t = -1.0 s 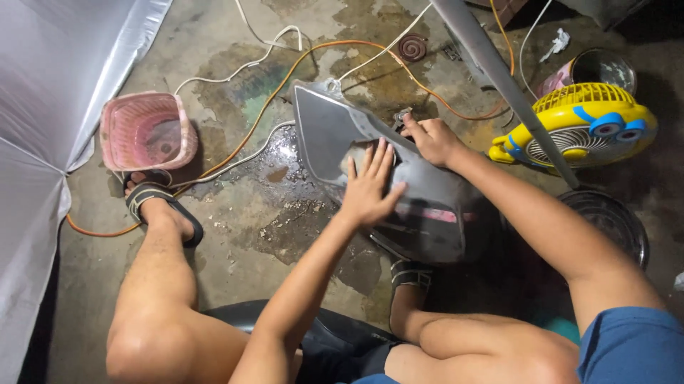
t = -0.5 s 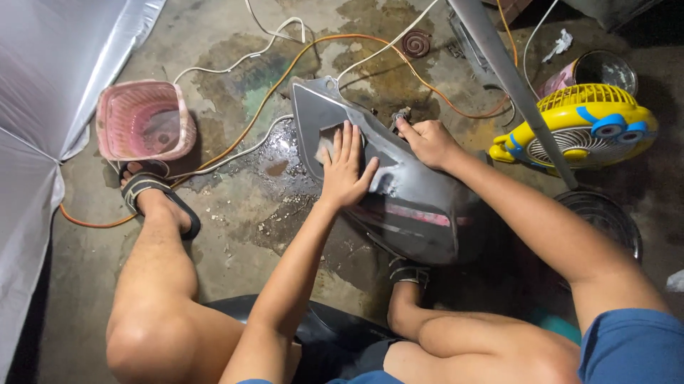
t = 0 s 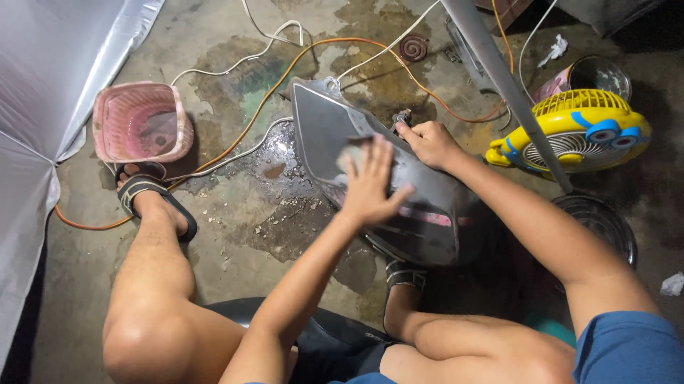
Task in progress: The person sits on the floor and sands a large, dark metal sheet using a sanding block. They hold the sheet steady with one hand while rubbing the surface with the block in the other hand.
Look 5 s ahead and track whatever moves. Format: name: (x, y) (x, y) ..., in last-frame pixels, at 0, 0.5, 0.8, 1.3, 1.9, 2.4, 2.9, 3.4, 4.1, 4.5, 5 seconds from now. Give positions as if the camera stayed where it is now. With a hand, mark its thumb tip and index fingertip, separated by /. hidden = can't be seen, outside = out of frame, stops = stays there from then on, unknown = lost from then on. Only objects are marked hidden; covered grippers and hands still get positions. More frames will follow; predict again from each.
dark gray piece of sandpaper: (361, 158) (345, 144) (348, 146) (365, 156) (345, 144) (377, 171) (367, 165) (349, 152) (353, 150) (354, 157) (376, 172)
left hand: (413, 188)/(390, 143) (390, 163)/(369, 125) (389, 165)/(373, 129) (416, 189)/(395, 143) (390, 167)/(365, 127) (423, 208)/(402, 158) (410, 195)/(393, 150) (389, 175)/(368, 135) (394, 175)/(375, 134) (402, 184)/(375, 142) (423, 205)/(397, 163)
right hand: (399, 127)/(417, 154) (398, 126)/(412, 155) (398, 124)/(404, 146) (402, 123)/(405, 140) (399, 123)/(402, 145) (403, 119)/(401, 139) stops

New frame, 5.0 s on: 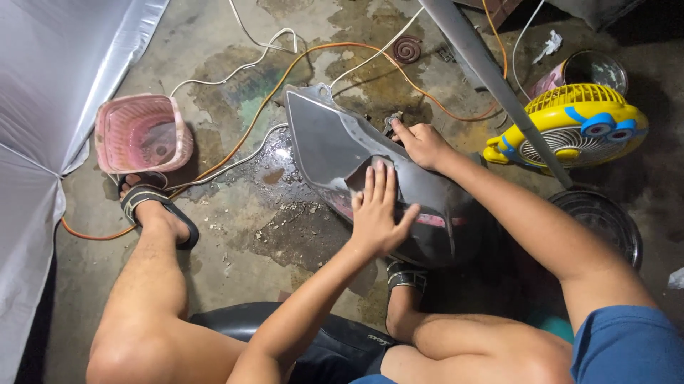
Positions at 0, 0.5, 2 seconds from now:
dark gray piece of sandpaper: (371, 177) (346, 162) (357, 166)
left hand: (419, 208)/(391, 167) (389, 177)/(362, 145) (415, 195)/(371, 152)

